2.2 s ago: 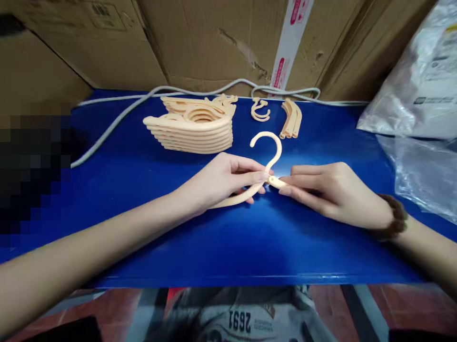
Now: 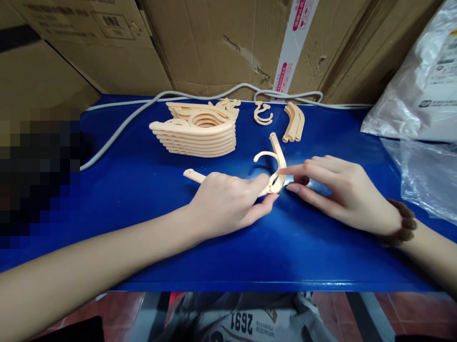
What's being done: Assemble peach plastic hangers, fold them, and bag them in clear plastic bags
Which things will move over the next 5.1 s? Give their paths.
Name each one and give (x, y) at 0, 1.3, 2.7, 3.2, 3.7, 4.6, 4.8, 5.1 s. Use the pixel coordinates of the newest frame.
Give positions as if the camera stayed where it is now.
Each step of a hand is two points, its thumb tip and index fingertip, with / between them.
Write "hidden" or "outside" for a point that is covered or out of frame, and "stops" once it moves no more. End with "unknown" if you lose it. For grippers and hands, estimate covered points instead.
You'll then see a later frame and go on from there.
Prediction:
peach folding hanger with hook: (271, 185) (292, 174) (295, 170) (305, 175) (308, 170) (309, 168) (306, 171) (305, 172)
peach hanger end piece: hidden hidden (225, 88) (281, 141) (255, 171) (257, 186) stops
left hand: (270, 191)/(256, 189) (274, 197)/(267, 196) (239, 73)/(222, 79) (298, 132)/(286, 128) (261, 173)/(246, 182) (267, 195)/(247, 192) (262, 193)/(243, 191) (264, 192)/(246, 188)
right hand: (292, 186)/(279, 177) (299, 168)/(291, 169) (284, 196)/(284, 197) (291, 196)/(293, 200) (293, 193)/(297, 197) (288, 192)/(279, 182) (285, 194)/(276, 184) (287, 193)/(275, 181)

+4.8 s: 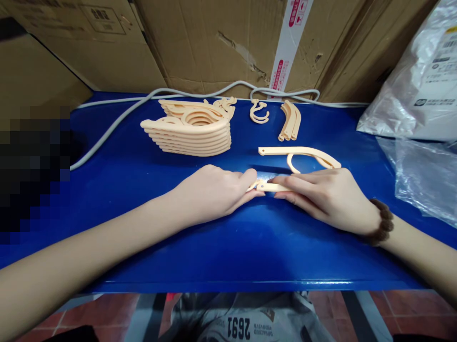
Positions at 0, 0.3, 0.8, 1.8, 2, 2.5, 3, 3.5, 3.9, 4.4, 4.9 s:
peach folding hanger with hook: (301, 170) (300, 171) (299, 171) (301, 169) (300, 170) (301, 167) (297, 169) (285, 164) (292, 177) (296, 177) (298, 171)
peach hanger end piece: (252, 186) (253, 187) (254, 187) (251, 191) (250, 191) (251, 190) hidden hidden hidden (232, 164) (264, 174)
left hand: (258, 192)/(238, 190) (259, 191)/(241, 187) (257, 188)/(239, 188) (260, 188)/(238, 191) (262, 189)/(238, 192) (260, 186)/(238, 191) (260, 188)/(251, 186) (253, 180)/(242, 181) (256, 193)/(246, 195) (247, 203)/(253, 209) (245, 174)/(253, 180)
right hand: (280, 193)/(271, 183) (281, 192)/(270, 180) (280, 193)/(268, 182) (280, 194)/(273, 183) (280, 194)/(271, 183) (280, 192)/(272, 181) (281, 195)/(273, 183) (301, 165)/(298, 169) (295, 169)/(289, 173) (299, 164)/(296, 160) (302, 161)/(299, 157)

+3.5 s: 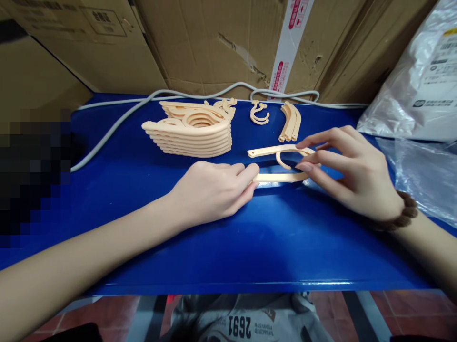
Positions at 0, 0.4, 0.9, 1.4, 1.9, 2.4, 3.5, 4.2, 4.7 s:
peach folding hanger with hook: (286, 164) (293, 178) (297, 178) (298, 171) (298, 171) (292, 175) (277, 196) (255, 194) (254, 191)
peach hanger end piece: hidden hidden (233, 165) (265, 175) (270, 179) (276, 191) (264, 182) (263, 180) (263, 175)
left hand: (254, 180)/(243, 182) (257, 194)/(247, 196) (248, 204)/(254, 210) (246, 175)/(254, 181) (261, 197)/(256, 185) (260, 191)/(257, 187) (254, 179)/(250, 183) (256, 184)/(260, 180) (249, 177)/(254, 179)
right hand: (302, 166)/(299, 169) (296, 169)/(289, 173) (300, 165)/(297, 161) (302, 161)/(300, 158) (301, 161)/(298, 157) (297, 168)/(290, 163) (283, 206)/(276, 194) (287, 192)/(280, 186) (284, 189)/(286, 190)

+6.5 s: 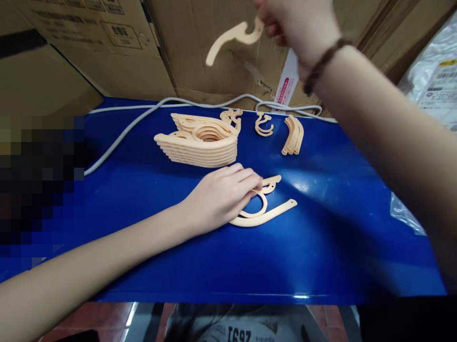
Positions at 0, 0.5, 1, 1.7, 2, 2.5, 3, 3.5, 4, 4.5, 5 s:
peach folding hanger with hook: (256, 203) (254, 201) (252, 198) (253, 198) (253, 198) (252, 198) (254, 198) (254, 199) (250, 197) (253, 199) (254, 191)
peach hanger end piece: (238, 35) (269, 102) (297, 164) (308, 174) (309, 163) (306, 173) (305, 177) (296, 187) (292, 194) (292, 191) (299, 191)
left hand: (256, 190)/(257, 193) (253, 186)/(255, 190) (250, 183)/(258, 180) (251, 182)/(260, 181) (251, 181)/(266, 169) (248, 182)/(268, 165) (251, 185)/(262, 182) (250, 187)/(254, 192) (244, 183)/(251, 188) (269, 219)/(265, 208) (268, 207)/(262, 202)
right hand: (264, 16)/(267, 16) (313, 146)/(310, 153) (292, 170)/(287, 174) (299, 179)/(319, 192) (305, 167)/(318, 178) (307, 172)/(320, 187) (308, 180)/(304, 183) (299, 193)/(293, 194) (293, 201)/(293, 202) (293, 195)/(294, 201) (294, 196)/(292, 200)

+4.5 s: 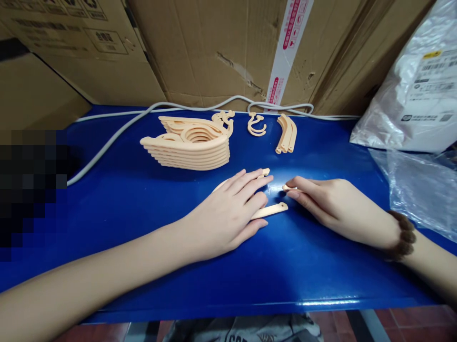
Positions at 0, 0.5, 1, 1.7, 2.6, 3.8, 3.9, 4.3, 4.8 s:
peach hanger end piece: (288, 188) (295, 188) (295, 190) (296, 190) (293, 189) (297, 204) (297, 204) (299, 208) (301, 214)
left hand: (266, 220)/(261, 209) (263, 206)/(258, 202) (263, 206)/(266, 198) (265, 207)/(269, 199) (264, 210)/(268, 204) (262, 209)/(263, 206) (262, 210)/(263, 206) (262, 212)/(263, 209) (263, 216)/(263, 214)
right hand: (289, 192)/(292, 199) (289, 193)/(289, 198) (286, 199)/(287, 203) (284, 197)/(284, 202) (289, 204)/(293, 196) (285, 202)/(286, 195) (286, 202)/(285, 193) (285, 208)/(283, 199) (284, 217)/(287, 212)

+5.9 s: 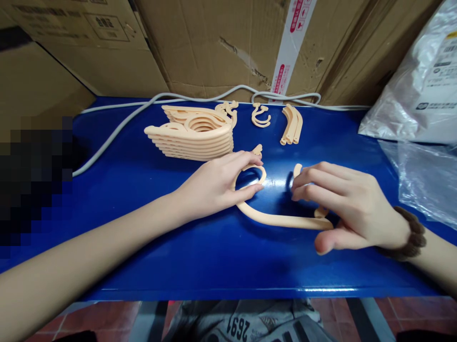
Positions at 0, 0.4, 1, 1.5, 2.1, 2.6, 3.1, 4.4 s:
peach folding hanger with hook: (262, 197) (262, 195) (262, 195) (262, 197) (261, 196) (261, 198) (272, 198) (274, 183)
peach hanger end piece: (308, 195) (287, 204) (281, 207) (282, 211) (276, 196) (275, 190) (283, 198) (256, 191)
left hand: (261, 186)/(263, 168) (260, 184)/(261, 169) (260, 188)/(264, 173) (260, 194)/(267, 179) (246, 185)/(272, 182) (242, 186)/(273, 181) (249, 197)/(271, 181) (268, 213)/(271, 157)
right hand: (315, 253)/(297, 205) (288, 240)/(294, 200) (284, 227)/(283, 202) (283, 226)/(280, 207) (283, 209)/(278, 196) (287, 198)/(280, 181) (289, 191)/(285, 182) (295, 177)/(301, 189)

